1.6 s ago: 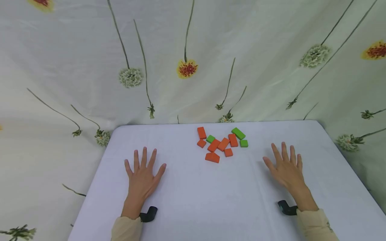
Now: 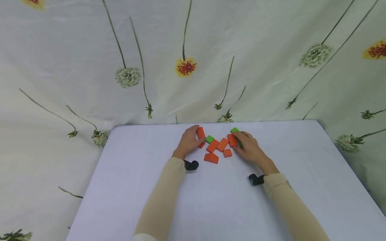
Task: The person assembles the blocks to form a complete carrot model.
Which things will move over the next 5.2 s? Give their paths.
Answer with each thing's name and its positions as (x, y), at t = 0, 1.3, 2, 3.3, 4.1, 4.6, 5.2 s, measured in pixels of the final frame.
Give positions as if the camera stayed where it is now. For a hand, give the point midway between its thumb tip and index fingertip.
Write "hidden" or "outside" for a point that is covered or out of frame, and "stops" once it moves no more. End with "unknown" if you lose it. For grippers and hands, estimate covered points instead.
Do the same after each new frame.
orange rectangular block: (201, 133) (200, 131) (198, 142) (197, 175) (198, 171) stops
orange rectangular block: (232, 140) (233, 139) (231, 143) (216, 172) (206, 171) stops
left hand: (194, 132) (194, 131) (192, 143) (191, 175) (192, 171) stops
right hand: (225, 140) (224, 139) (223, 142) (205, 172) (198, 171) stops

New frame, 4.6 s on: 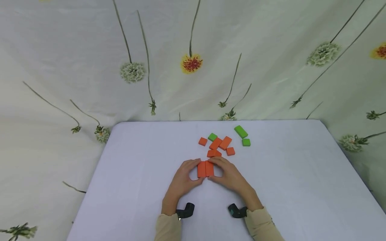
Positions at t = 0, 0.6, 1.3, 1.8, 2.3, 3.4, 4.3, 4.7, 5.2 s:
orange rectangular block: (226, 143) (226, 143) (226, 143) (226, 143) (225, 143) (226, 142) (222, 158) (219, 166) (218, 169)
right hand: (201, 169) (200, 169) (201, 168) (212, 151) (218, 143) (218, 143) (214, 158) (212, 166) (211, 169)

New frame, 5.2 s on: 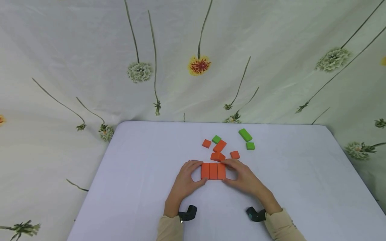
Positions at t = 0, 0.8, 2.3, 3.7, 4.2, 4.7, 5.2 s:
small orange square block: (235, 155) (235, 155) (234, 156) (217, 174) (211, 181) stops
right hand: (214, 171) (214, 171) (227, 157) (208, 174) (202, 182) stops

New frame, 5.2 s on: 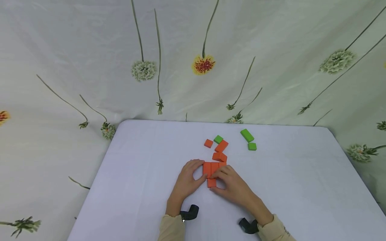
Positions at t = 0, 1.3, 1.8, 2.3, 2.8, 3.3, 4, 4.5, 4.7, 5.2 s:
small orange square block: (209, 143) (209, 143) (208, 143) (209, 143) (209, 144) (211, 147) (216, 155) (219, 165) (220, 168) (221, 177)
right hand: (203, 183) (204, 148) (202, 144) (202, 144) (203, 145) (205, 147) (209, 156) (212, 165) (213, 168) (214, 177)

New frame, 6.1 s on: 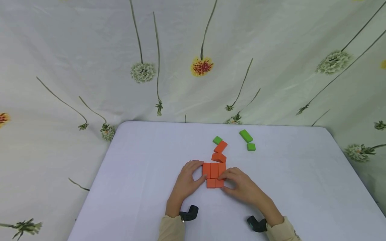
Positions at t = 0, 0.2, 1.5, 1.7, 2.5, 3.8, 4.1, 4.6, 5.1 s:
orange rectangular block: (221, 147) (221, 147) (221, 147) (221, 147) (220, 147) (228, 151) (230, 152) (226, 161) (224, 173)
right hand: (213, 184) (213, 184) (215, 152) (215, 149) (214, 147) (222, 153) (224, 154) (221, 163) (217, 175)

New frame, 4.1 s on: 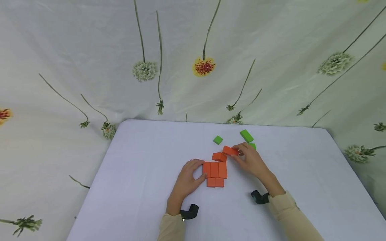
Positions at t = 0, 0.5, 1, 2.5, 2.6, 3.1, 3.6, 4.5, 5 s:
orange rectangular block: (230, 151) (227, 160) (225, 173) (216, 192) stops
right hand: (224, 153) (221, 162) (218, 174) (211, 193) (210, 193) unknown

